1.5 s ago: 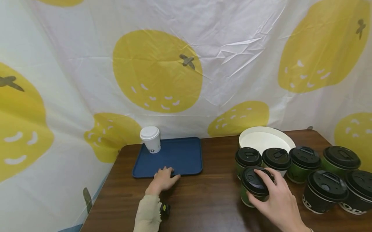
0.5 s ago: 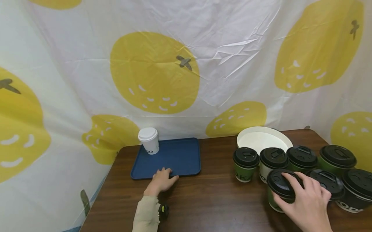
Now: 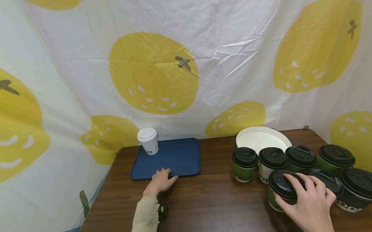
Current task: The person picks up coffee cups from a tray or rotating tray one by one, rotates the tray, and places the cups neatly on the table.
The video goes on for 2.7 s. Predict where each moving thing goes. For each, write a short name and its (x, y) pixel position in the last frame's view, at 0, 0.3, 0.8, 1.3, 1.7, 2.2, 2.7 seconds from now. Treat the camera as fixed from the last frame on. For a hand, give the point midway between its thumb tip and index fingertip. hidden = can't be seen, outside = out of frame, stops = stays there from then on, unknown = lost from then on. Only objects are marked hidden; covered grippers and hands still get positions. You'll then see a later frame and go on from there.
right hand: (270, 178) (271, 179) (270, 178) (221, 179) (193, 169) (177, 156) unknown

